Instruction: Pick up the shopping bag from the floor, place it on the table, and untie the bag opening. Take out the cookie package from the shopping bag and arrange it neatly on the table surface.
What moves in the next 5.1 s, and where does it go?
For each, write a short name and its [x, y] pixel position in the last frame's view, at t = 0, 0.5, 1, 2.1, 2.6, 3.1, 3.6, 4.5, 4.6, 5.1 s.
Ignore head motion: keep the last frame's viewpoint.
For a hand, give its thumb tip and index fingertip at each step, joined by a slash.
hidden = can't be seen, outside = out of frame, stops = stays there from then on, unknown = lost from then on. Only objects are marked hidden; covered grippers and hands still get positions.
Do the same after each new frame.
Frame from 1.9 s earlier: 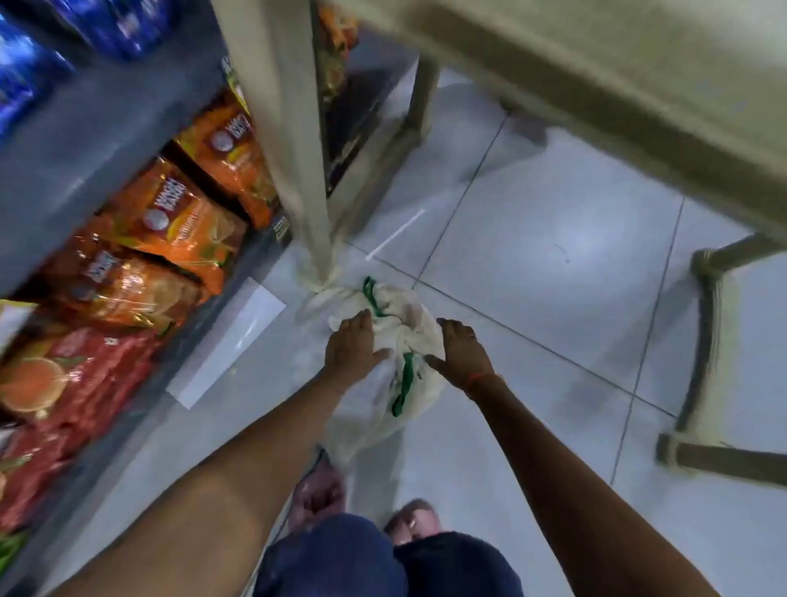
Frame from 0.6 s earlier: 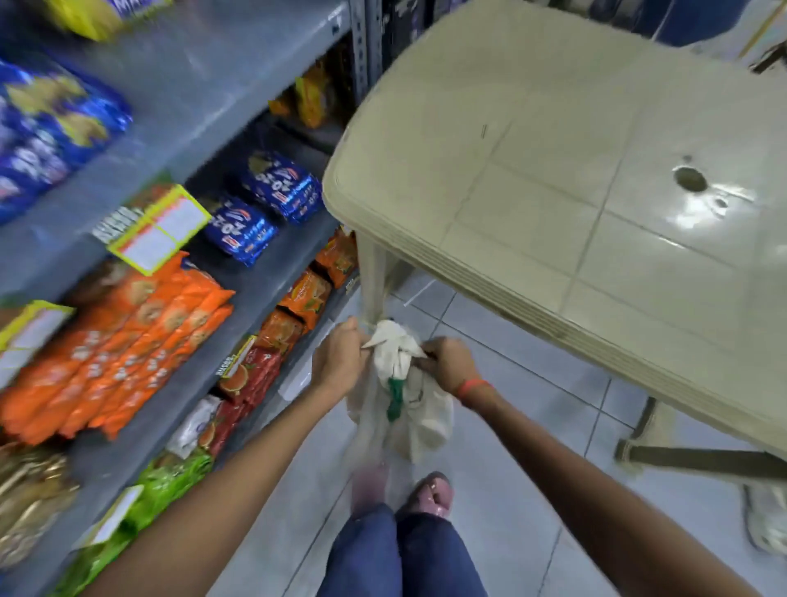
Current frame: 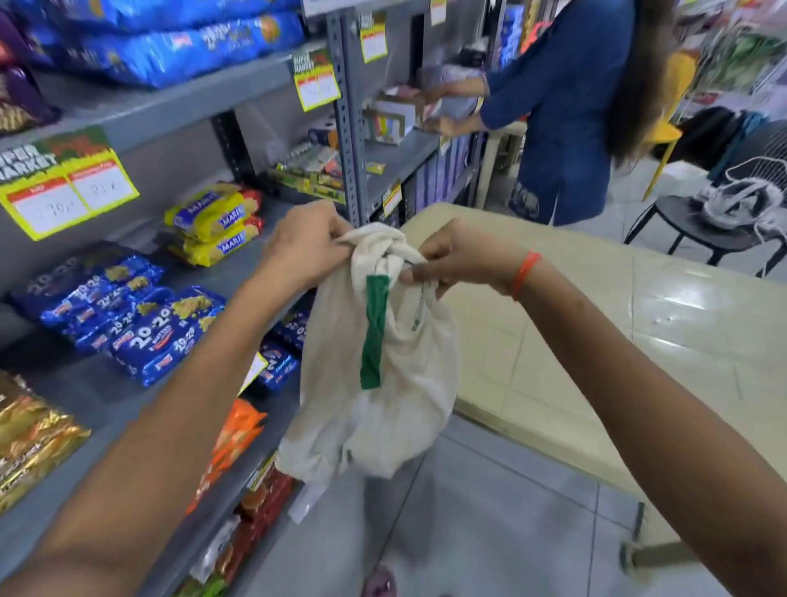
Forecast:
white cloth bag with green handles: [373, 357] [426, 243] [441, 310] [433, 297] [435, 299] [434, 297] [443, 302] [435, 298] [436, 292] [434, 305]
left hand: [355, 234]/[359, 235] [410, 153]/[412, 165] [428, 258]/[432, 255] [423, 253]/[421, 251] [427, 246]/[426, 248] [400, 239]/[395, 244] [432, 260]/[428, 254] [421, 275]/[424, 269] [414, 261]/[417, 258] [416, 311]/[426, 269]
right hand: [406, 273]/[417, 276] [455, 183]/[472, 195] [468, 267]/[474, 272] [441, 263]/[457, 272] [473, 271]/[472, 276] [488, 266]/[490, 271] [466, 273]/[467, 275] [442, 294]/[447, 300] [436, 307]/[447, 318] [452, 298]/[461, 283]

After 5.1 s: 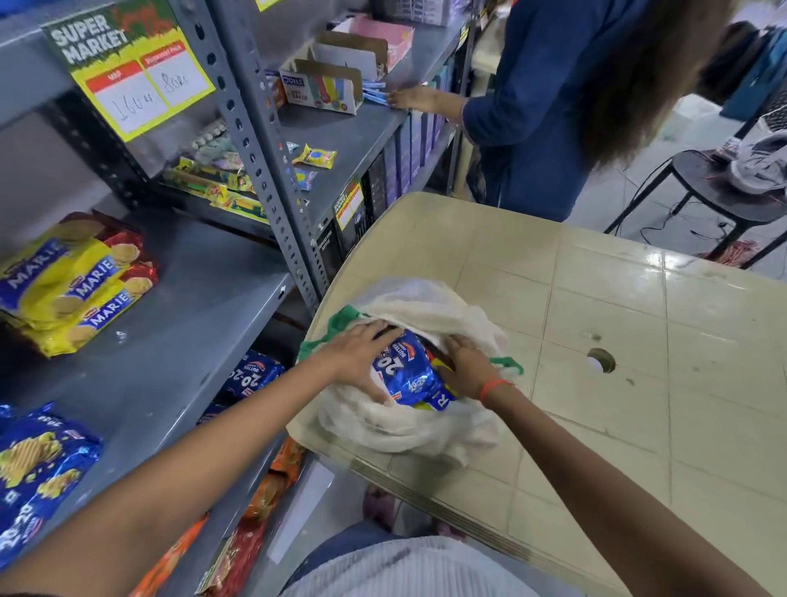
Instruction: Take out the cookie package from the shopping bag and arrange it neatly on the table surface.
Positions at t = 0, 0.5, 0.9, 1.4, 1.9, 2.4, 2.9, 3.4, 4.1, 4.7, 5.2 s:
white cloth bag with green handles: [412, 373] [409, 373] [405, 363] [403, 371] [399, 374] [393, 370] [393, 370] [393, 370] [401, 376] [401, 382] [400, 370]
blue 20-20 cookie pack: [406, 368] [406, 368] [406, 368] [384, 348] [391, 361] [427, 372] [572, 405] [567, 388] [561, 364] stops
blue 20-20 cookie pack: hidden hidden [374, 330] [374, 330] [374, 330] [374, 330] [374, 330] [374, 330] [372, 335] [372, 351] [442, 379]
left hand: [386, 405]/[398, 328] [388, 364]/[392, 338] [336, 357]/[354, 281] [355, 426]/[350, 334] [341, 438]/[334, 383] [407, 360]/[405, 373] [537, 406]/[538, 383] [536, 386]/[544, 383] [354, 356]/[342, 325] [333, 337]/[336, 323] [434, 363]/[425, 359]
right hand: [435, 369]/[447, 339] [428, 351]/[433, 345] [435, 358]/[441, 283] [386, 390]/[413, 342] [407, 352]/[430, 363] [455, 374]/[452, 361] [562, 425]/[571, 397] [564, 402]/[575, 377] [370, 331]/[379, 338] [376, 358]/[385, 365] [474, 412]/[479, 415]

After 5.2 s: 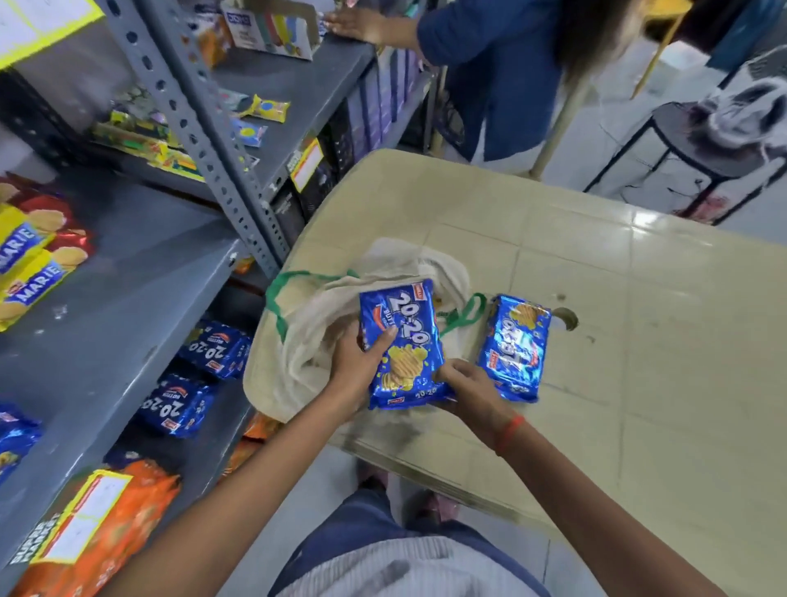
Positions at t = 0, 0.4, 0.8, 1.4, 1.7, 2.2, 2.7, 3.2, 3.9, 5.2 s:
white cloth bag with green handles: [357, 326] [357, 326] [357, 326] [357, 326] [380, 341] [391, 343] [384, 342] stops
blue 20-20 cookie pack: [401, 345] [497, 420] [500, 435] [501, 423] stops
yellow and red Marie biscuit pack: hidden hidden hidden hidden hidden [410, 292] [419, 304] [413, 280] [529, 319] [608, 333]
left hand: [391, 329]/[383, 325] [483, 406]/[478, 385] [492, 415]/[493, 396] [485, 395]/[482, 395] [416, 328]/[424, 315] [384, 290]/[383, 274] [424, 316]/[417, 315] [412, 280]/[406, 289] [529, 361]/[528, 307] [424, 312]/[428, 311]
right hand: [430, 376]/[435, 378] [510, 412]/[508, 409] [514, 430]/[517, 421] [513, 397]/[532, 387] [437, 331]/[431, 322] [421, 317]/[444, 287] [434, 324]/[448, 321] [428, 260]/[433, 286] [558, 320]/[554, 314] [466, 300]/[460, 306]

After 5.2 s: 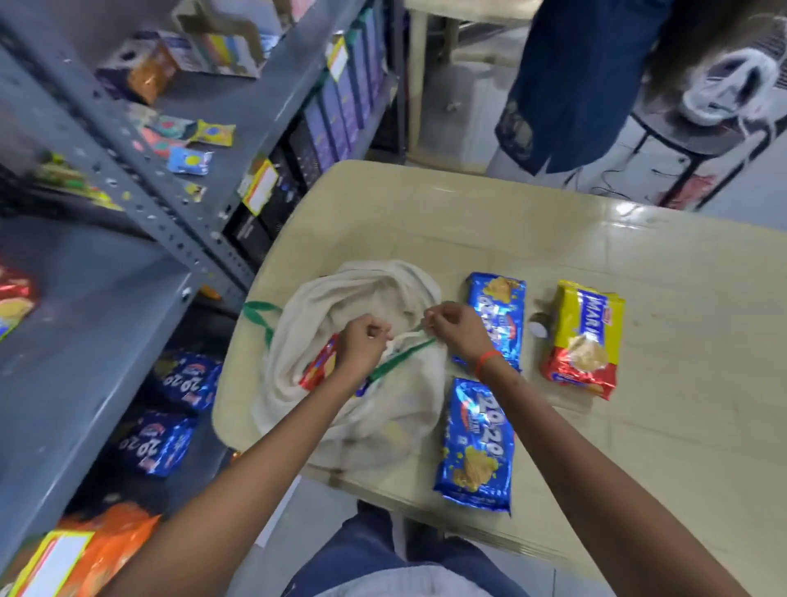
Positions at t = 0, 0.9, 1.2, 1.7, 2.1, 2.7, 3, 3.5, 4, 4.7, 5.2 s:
blue 20-20 cookie pack: [477, 444] [477, 444] [477, 444] [477, 444] [477, 444] [477, 444] [478, 440] [499, 327] [499, 314] [494, 308] [494, 308]
yellow and red Marie biscuit pack: [330, 366] [336, 361] [337, 320] [491, 348] [587, 465] [585, 470] [585, 470] [585, 470] [585, 470] [603, 456] [615, 322]
left hand: [387, 334]/[392, 333] [307, 352]/[302, 341] [332, 328]/[321, 304] [484, 345]/[468, 334] [572, 439]/[562, 432] [490, 433]/[468, 399] [460, 427]/[453, 419] [478, 325]/[487, 313] [499, 330]/[491, 306] [582, 439]/[568, 419] [592, 314]/[589, 306]
right hand: [429, 318]/[426, 323] [330, 365]/[342, 340] [348, 303]/[367, 277] [517, 313]/[507, 314] [601, 443]/[597, 432] [540, 428]/[541, 417] [501, 431]/[498, 429] [521, 330]/[521, 316] [545, 338]/[552, 318] [605, 427]/[605, 432] [611, 318]/[623, 315]

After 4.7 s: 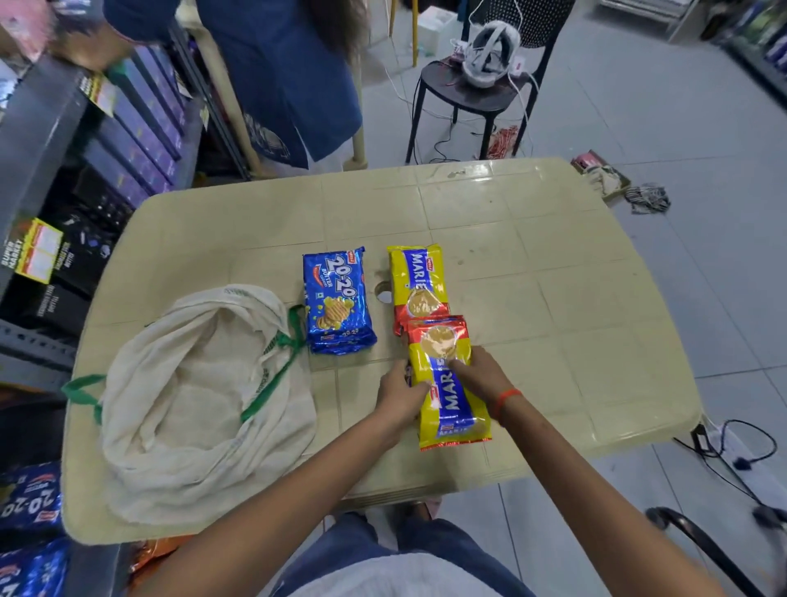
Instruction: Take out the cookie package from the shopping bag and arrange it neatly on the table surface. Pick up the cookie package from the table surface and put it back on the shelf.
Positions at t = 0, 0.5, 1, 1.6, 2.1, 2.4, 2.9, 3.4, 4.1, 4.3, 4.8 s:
yellow and red Marie biscuit pack: [419, 287] [419, 287] [419, 287] [432, 329] [443, 333] [446, 330] [216, 362] outside outside outside outside
yellow and red Marie biscuit pack: [446, 382] [423, 269] [422, 274] [420, 275] [422, 306] [423, 299] [173, 316] outside outside outside outside
left hand: [429, 376]/[418, 363] [407, 268]/[406, 262] [406, 274]/[395, 282] [424, 296]/[419, 313] [409, 311]/[409, 325] [403, 306]/[402, 326] [99, 341]/[135, 358] outside outside outside outside/[12, 469]
right hand: [444, 357]/[449, 361] [423, 266]/[435, 260] [434, 255]/[449, 249] [402, 231]/[420, 242] [430, 262]/[442, 279] [431, 255]/[439, 269] [143, 270]/[205, 278] outside outside outside [20, 350]/[57, 349]

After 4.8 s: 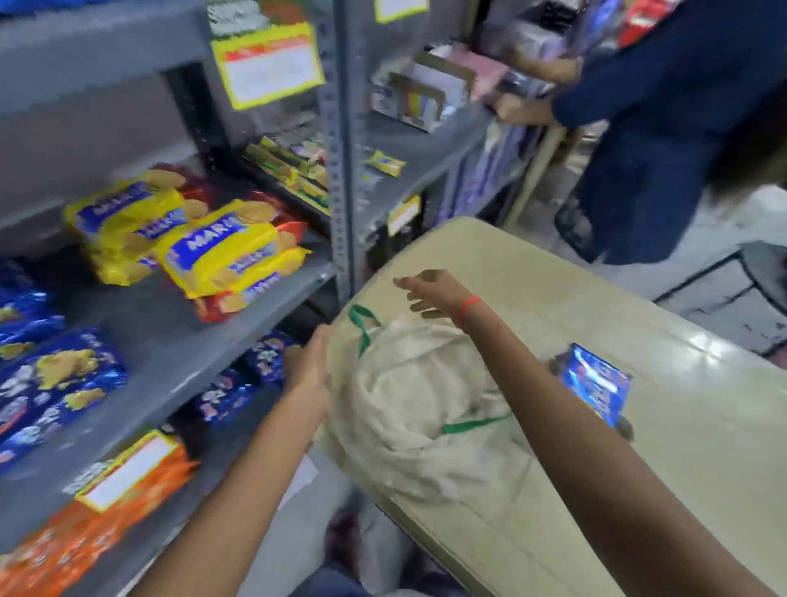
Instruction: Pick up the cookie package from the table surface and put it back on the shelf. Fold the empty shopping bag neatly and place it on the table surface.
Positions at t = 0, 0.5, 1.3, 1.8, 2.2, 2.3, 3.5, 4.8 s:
blue 20-20 cookie pack: [576, 447] [576, 447] [591, 445] [485, 388] [225, 386] [168, 391] [19, 397] hidden
blue 20-20 cookie pack: [596, 385] [596, 385] [581, 416] [476, 340] [197, 343] [127, 349] outside hidden
left hand: [345, 331]/[334, 344] [570, 429]/[563, 438] [570, 419]/[552, 426] [441, 331]/[430, 346] [115, 339]/[152, 366] [21, 356]/[71, 380] outside [404, 343]/[391, 327]
right hand: [404, 283]/[413, 295] [597, 363]/[622, 359] [601, 403]/[610, 426] [495, 328]/[508, 353] unknown

